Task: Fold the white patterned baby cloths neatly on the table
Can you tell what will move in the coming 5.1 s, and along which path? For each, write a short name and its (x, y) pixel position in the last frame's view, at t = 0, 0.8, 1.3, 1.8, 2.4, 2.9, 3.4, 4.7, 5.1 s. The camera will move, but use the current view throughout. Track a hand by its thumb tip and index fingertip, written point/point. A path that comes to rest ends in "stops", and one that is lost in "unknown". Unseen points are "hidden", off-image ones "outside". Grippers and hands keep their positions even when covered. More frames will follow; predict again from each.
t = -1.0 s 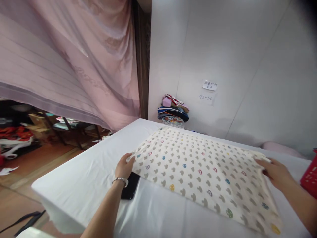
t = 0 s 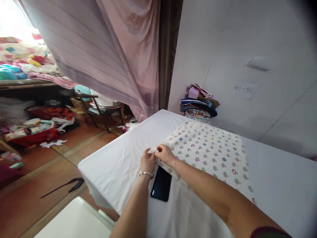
white mushroom-patterned baby cloth: (211, 152) (209, 155) (206, 156) (208, 157) (220, 161) (251, 182) (285, 97) (316, 110) (298, 162)
left hand: (154, 153)/(151, 148) (155, 153)/(151, 149) (155, 151)/(150, 147) (156, 152)/(151, 147) (175, 164)/(173, 155) (195, 165)/(188, 153) (245, 48)/(244, 42) (281, 64)/(283, 60) (258, 158)/(250, 153)
right hand: (157, 154)/(156, 152) (159, 163)/(155, 149) (237, 212)/(228, 195) (252, 214)/(251, 195) outside/(305, 216) unknown

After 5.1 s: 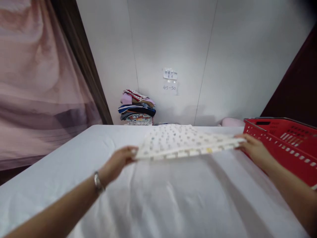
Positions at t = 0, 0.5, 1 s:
white mushroom-patterned baby cloth: (176, 141) (191, 177) (191, 182)
left hand: (138, 155)/(138, 151) outside/(154, 227) outside
right hand: (237, 142)/(235, 139) (270, 200)/(263, 194) (250, 205)/(244, 195)

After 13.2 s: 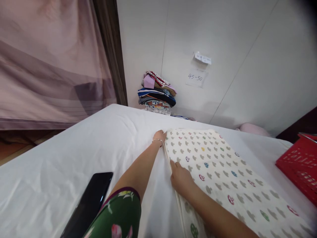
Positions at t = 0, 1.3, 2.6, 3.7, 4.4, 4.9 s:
white mushroom-patterned baby cloth: (218, 172) (218, 178) (239, 208) (245, 215) (242, 212) (247, 216)
left hand: (165, 134)/(164, 135) (169, 144)/(163, 137) outside outside outside outside
right hand: (176, 174)/(172, 163) (177, 196)/(172, 182) outside outside outside outside

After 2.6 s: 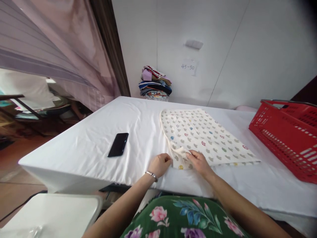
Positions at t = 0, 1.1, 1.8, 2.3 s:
left hand: (171, 161)/(171, 163) (174, 171)/(174, 173) (173, 169)/(176, 168) (174, 166)/(177, 167)
right hand: (187, 154)/(186, 159) (180, 174)/(175, 163) (180, 168)/(172, 161) (184, 164)/(178, 156)

